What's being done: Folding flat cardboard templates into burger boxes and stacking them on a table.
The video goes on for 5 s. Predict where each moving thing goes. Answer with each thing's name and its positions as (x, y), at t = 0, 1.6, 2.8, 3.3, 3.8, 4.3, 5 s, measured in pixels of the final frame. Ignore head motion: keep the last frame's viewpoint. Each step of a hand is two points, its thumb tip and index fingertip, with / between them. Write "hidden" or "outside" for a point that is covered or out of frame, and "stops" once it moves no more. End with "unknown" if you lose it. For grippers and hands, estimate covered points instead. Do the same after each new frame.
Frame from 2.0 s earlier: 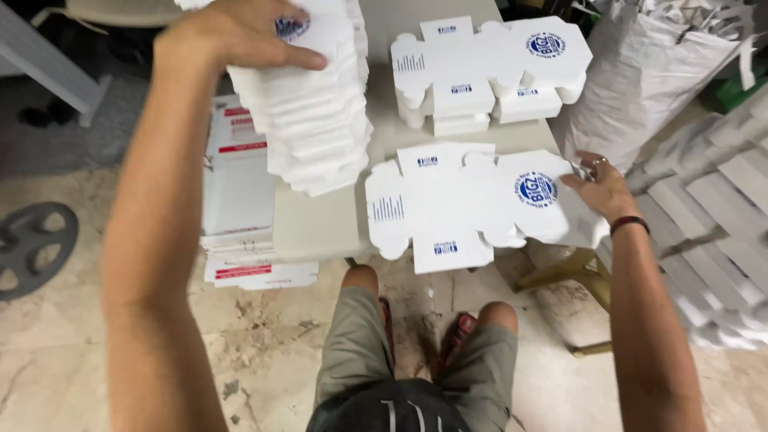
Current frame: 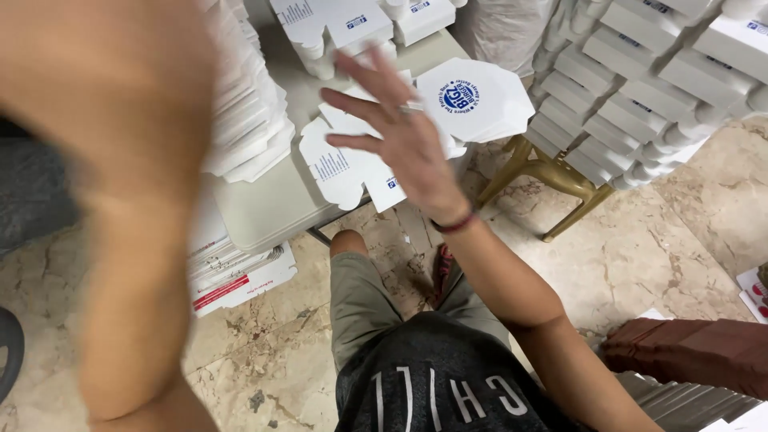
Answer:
bundle of flat white burger box templates: hidden (157, 2) hidden outside outside (380, 283) (407, 304)
left hand: (287, 29)/(284, 45) (194, 48)/(154, 21) unknown
right hand: (435, 165)/(384, 47) (459, 133)/(469, 102) (234, 36)/(209, 53) outside (346, 26)/outside (475, 267)/(468, 255) (491, 289)/(489, 263)

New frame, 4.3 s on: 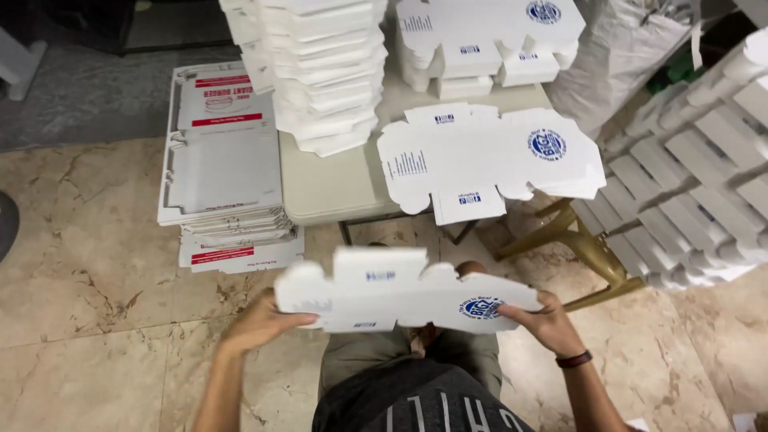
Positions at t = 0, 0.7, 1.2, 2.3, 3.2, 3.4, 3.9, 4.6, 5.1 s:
bundle of flat white burger box templates: (406, 295) (424, 326) (467, 329) (391, 329) (397, 335) (398, 334) (401, 345) (405, 326) (398, 329)
left hand: (313, 321)/(317, 295) (348, 333)/(350, 314) (412, 338)/(378, 358) (320, 316)/(329, 310) (391, 290)/(373, 321) (375, 296)/(367, 325) (354, 306)/(356, 333) (356, 279)/(351, 312) (337, 289)/(340, 322)
right hand: (500, 311)/(496, 298) (506, 339)/(512, 313) (551, 328)/(565, 324) (428, 278)/(449, 300) (456, 368)/(444, 340) (447, 363)/(438, 343) (444, 363)/(428, 344) (442, 344)/(432, 313) (435, 351)/(422, 318)

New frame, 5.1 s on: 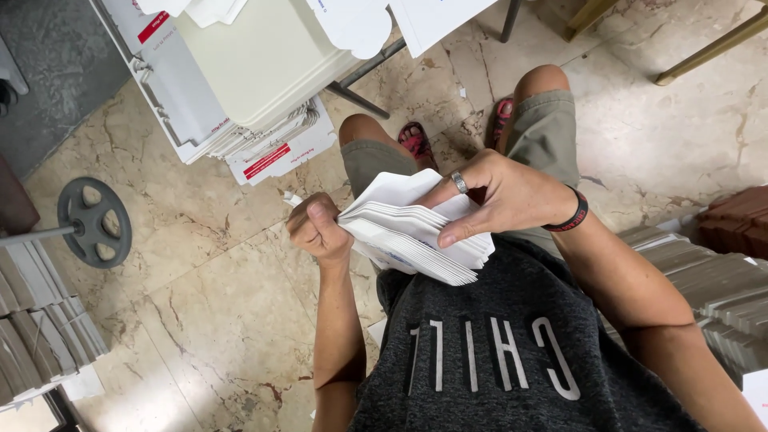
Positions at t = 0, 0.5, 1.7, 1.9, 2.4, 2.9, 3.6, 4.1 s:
bundle of flat white burger box templates: (396, 226) (395, 228) (377, 232) (376, 231) (381, 230) stops
left hand: (314, 202)/(341, 229) (321, 194)/(344, 221) (320, 203)/(342, 230) (328, 195)/(342, 228) stops
right hand: (438, 246)/(413, 212) (436, 208)/(409, 203) (423, 215)/(392, 196) (413, 231)/(384, 210) (411, 254)/(391, 212) (419, 216)/(397, 192) (421, 255)/(398, 202) (424, 254)/(399, 200)

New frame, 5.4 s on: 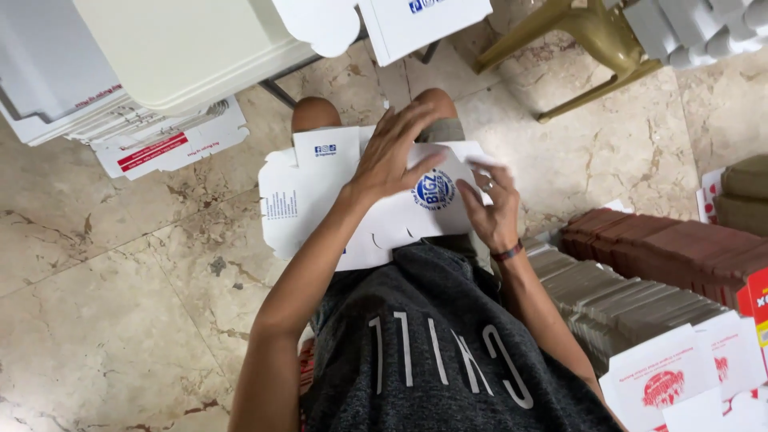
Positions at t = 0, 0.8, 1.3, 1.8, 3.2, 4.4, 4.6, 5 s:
stack of flat white burger box templates: (396, 17) (396, 17) (396, 17) (396, 17) outside outside outside outside
bundle of flat white burger box templates: (372, 202) (361, 259) (361, 259) (350, 218) outside hidden hidden hidden
left hand: (446, 158)/(441, 111) (28, 293)/outside unknown
right hand: (457, 182)/(464, 175) (427, 188)/(432, 184) unknown

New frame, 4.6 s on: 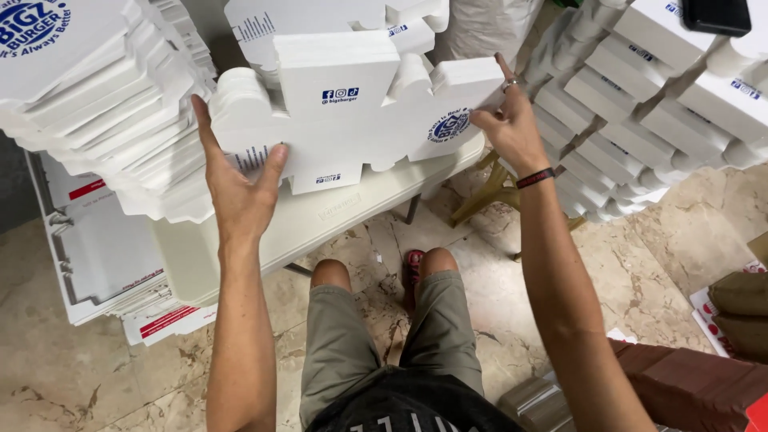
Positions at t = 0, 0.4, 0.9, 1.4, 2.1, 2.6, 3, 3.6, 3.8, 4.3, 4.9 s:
stack of flat white burger box templates: (358, 114) (360, 115) (356, 124) (476, 34) outside outside outside outside outside outside outside
left hand: (275, 144)/(191, 98) (279, 160)/(229, 127) (264, 184)/(181, 149) (359, 185)/(348, 154) outside (235, 23)/(245, 25) (238, 26)/(247, 23) (298, 60)/(233, 31) (299, 64)/(234, 31) (299, 65)/(234, 31) (295, 67)/(254, 23)
right hand: (481, 110)/(500, 68) (485, 99)/(503, 36) (369, 108)/(420, 72) outside outside outside outside/(406, 25) outside outside outside outside

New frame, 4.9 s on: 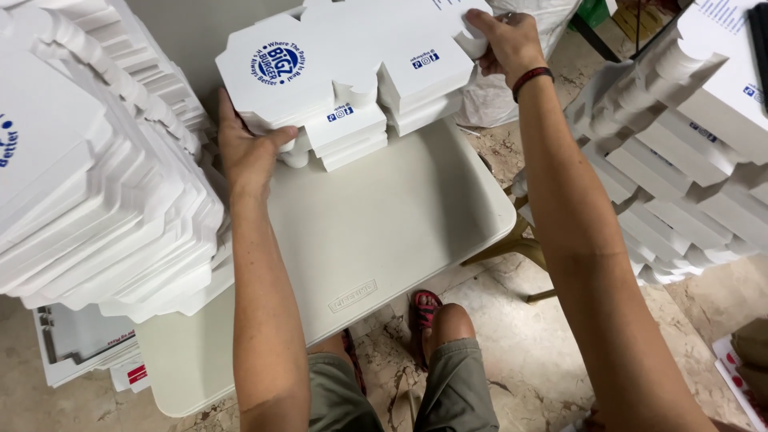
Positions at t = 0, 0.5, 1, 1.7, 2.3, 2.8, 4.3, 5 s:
left hand: (297, 130)/(250, 82) (289, 120)/(218, 81) (300, 130)/(224, 88) (300, 127)/(232, 87) (291, 142)/(272, 129) (288, 144)/(275, 134) outside outside
right hand: (467, 13)/(479, 31) (466, 15)/(485, 38) (469, 14)/(483, 42) (469, 10)/(486, 42) (464, 89)/(468, 90) (431, 113)/(444, 98) (60, 96)/(143, 76) unknown

